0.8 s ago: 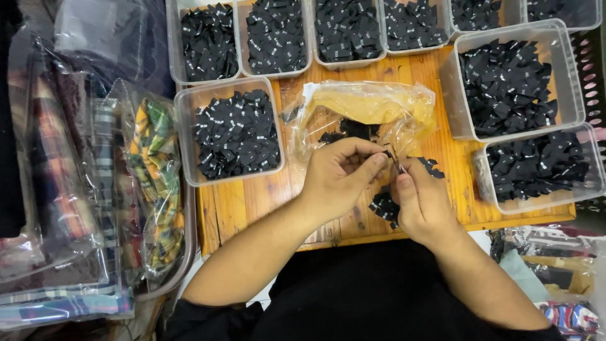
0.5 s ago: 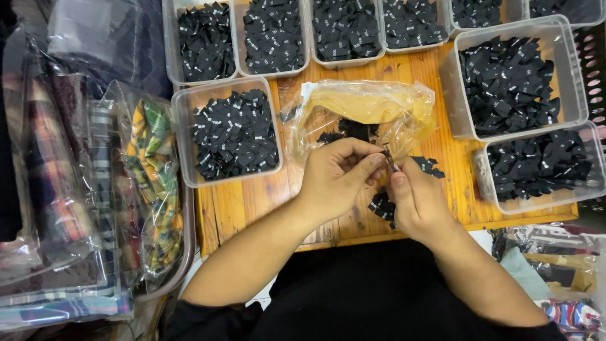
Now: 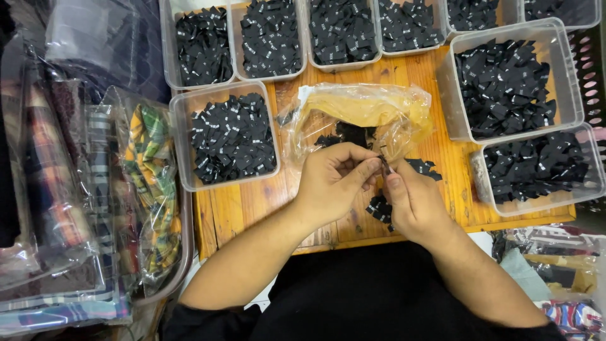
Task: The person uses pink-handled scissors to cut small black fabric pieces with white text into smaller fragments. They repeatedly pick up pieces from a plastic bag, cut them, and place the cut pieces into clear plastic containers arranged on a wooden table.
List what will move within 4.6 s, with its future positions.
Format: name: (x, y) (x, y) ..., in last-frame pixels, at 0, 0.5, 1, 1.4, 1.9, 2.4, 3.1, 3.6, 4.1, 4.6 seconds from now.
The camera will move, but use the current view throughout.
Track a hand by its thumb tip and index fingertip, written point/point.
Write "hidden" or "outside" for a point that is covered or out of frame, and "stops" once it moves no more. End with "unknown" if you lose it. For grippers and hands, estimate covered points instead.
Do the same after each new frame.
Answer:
pink-handled scissors: (386, 168) (386, 167) (393, 166) (400, 163) (418, 173) (421, 173) (427, 171) (427, 167) (396, 171) (390, 173)
small black fabric label: (379, 158) (378, 158) (378, 156) (370, 151) (376, 164) (380, 166) (388, 173) (387, 163) (382, 162) (381, 165)
left hand: (375, 161)/(378, 156) (375, 160)/(378, 157) (374, 159)/(378, 153) (372, 154)/(377, 139) (383, 172)/(386, 144) (381, 174)/(385, 146) (384, 183)/(388, 155) (385, 169)/(387, 155) (380, 166)/(380, 158) (379, 168)/(380, 165)
right hand: (397, 168)/(385, 188) (396, 166)/(387, 192) (403, 166)/(390, 188) (410, 167)/(389, 183) (394, 169)/(389, 152) (390, 169)/(392, 166) (396, 171)/(396, 163) (393, 168)/(393, 162) (405, 172)/(383, 174) (396, 175)/(388, 188)

